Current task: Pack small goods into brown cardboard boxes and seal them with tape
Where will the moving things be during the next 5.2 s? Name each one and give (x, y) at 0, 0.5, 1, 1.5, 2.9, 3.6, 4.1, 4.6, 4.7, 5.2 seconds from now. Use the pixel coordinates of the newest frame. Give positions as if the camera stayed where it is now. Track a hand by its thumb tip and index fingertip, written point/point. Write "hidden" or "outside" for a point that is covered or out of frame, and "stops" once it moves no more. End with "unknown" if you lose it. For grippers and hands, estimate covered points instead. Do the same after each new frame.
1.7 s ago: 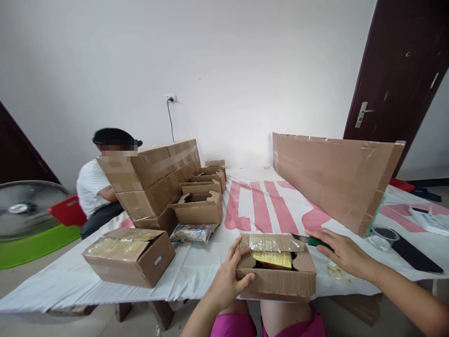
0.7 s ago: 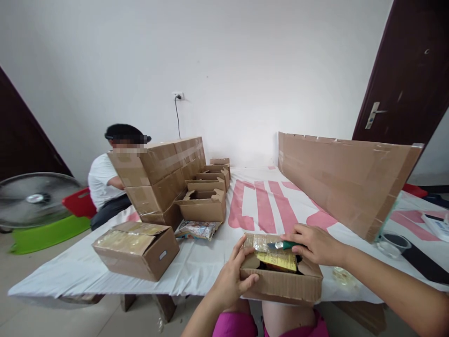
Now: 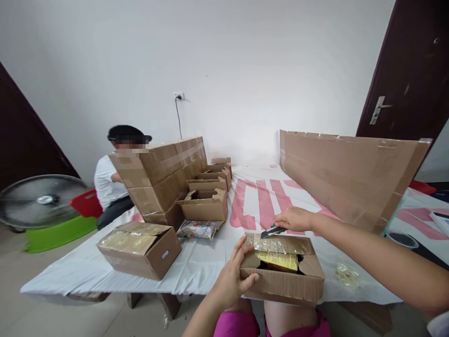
open brown cardboard box: (282, 271) (287, 275) (305, 298) (298, 286) (277, 299) (268, 249) (265, 232) (288, 223) stops
green utility knife: (274, 231) (287, 225) (340, 283) (339, 278) stops
yellow snack box: (276, 260) (276, 260) (276, 260) (276, 260) (276, 246) (325, 228) (288, 270) (267, 264) (270, 242) (276, 210)
left hand: (259, 275)/(255, 250) (257, 303)/(253, 249) (258, 297)/(253, 255) (258, 317)/(255, 259) (260, 304)/(246, 242) unknown
right hand: (277, 224)/(273, 229) (289, 220)/(292, 228) (311, 244)/(311, 247) (293, 226)/(292, 220) (296, 250)/(286, 238) (337, 237)/(331, 214) (302, 276)/(297, 249) (290, 275)/(286, 258) (295, 255)/(295, 239) (294, 217)/(297, 211)

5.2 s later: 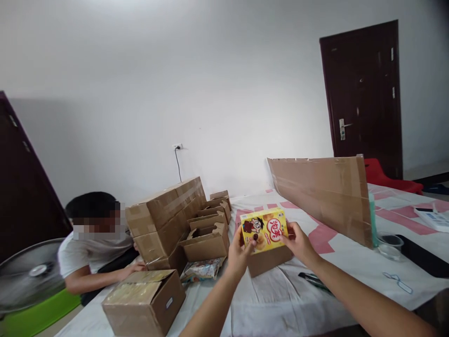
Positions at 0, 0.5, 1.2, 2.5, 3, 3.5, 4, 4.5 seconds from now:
open brown cardboard box: (270, 258) (270, 258) (265, 240) (258, 243) (258, 243) (258, 243) (260, 242) (253, 253)
yellow snack box: (265, 231) (275, 281) (275, 283) stops
left hand: (256, 241)/(247, 225) (265, 299)/(260, 284) (242, 247)/(240, 246) unknown
right hand: (281, 235)/(284, 229) (293, 288)/(293, 279) (293, 293)/(294, 281) (383, 270)/(383, 277) (399, 278)/(411, 299) unknown

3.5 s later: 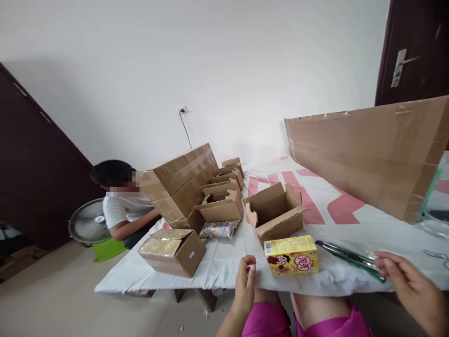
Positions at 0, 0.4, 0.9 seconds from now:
open brown cardboard box: (275, 213) (275, 213) (268, 225)
left hand: (255, 265)/(255, 262) (262, 238)/(258, 223) (242, 247)/(248, 240)

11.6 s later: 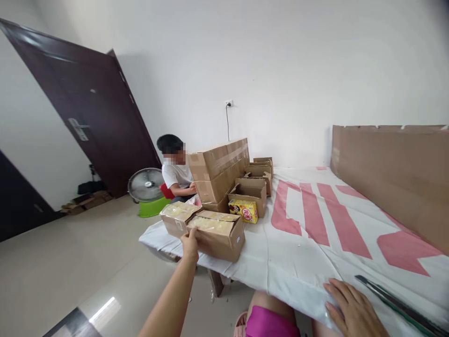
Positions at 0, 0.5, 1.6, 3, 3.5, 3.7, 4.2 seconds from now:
green utility knife: (396, 305) (396, 305) (396, 305) (317, 246) (382, 262) (412, 272) (397, 291)
taped cardboard box with white label: (217, 234) (293, 259) (287, 256) (322, 272) stops
taped brown cardboard box: (180, 218) (180, 218) (229, 241) (236, 239) stops
left hand: (201, 224)/(201, 225) (226, 221)/(220, 214) (205, 247)/(210, 236) (284, 265)/(294, 256) (285, 266)/(294, 256) (285, 267)/(294, 257) (285, 272)/(288, 254)
right hand: (329, 305)/(324, 287) (314, 292)/(324, 261) (314, 291)/(321, 264) (325, 245)/(305, 236) (367, 261)/(348, 255) (403, 267)/(371, 259) (381, 276)/(370, 264)

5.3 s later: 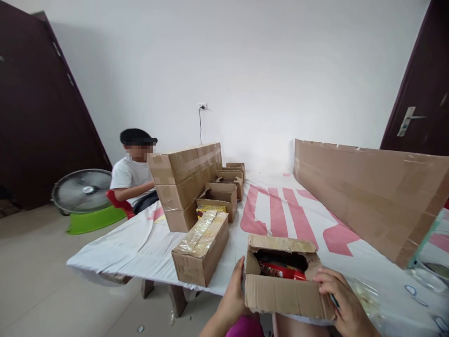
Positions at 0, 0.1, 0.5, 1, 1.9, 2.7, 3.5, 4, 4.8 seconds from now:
taped cardboard box with white label: (284, 278) (290, 279) (302, 267) (278, 289) (278, 286) (268, 268) (276, 287) (283, 294) (298, 307)
right hand: (332, 296)/(322, 296) (336, 298)/(331, 296) (354, 297)/(352, 292) (325, 324)/(315, 328) (311, 317)/(307, 282) (320, 301)/(313, 285) (321, 291)/(323, 291) (439, 313)/(438, 319) (337, 294)/(333, 286)

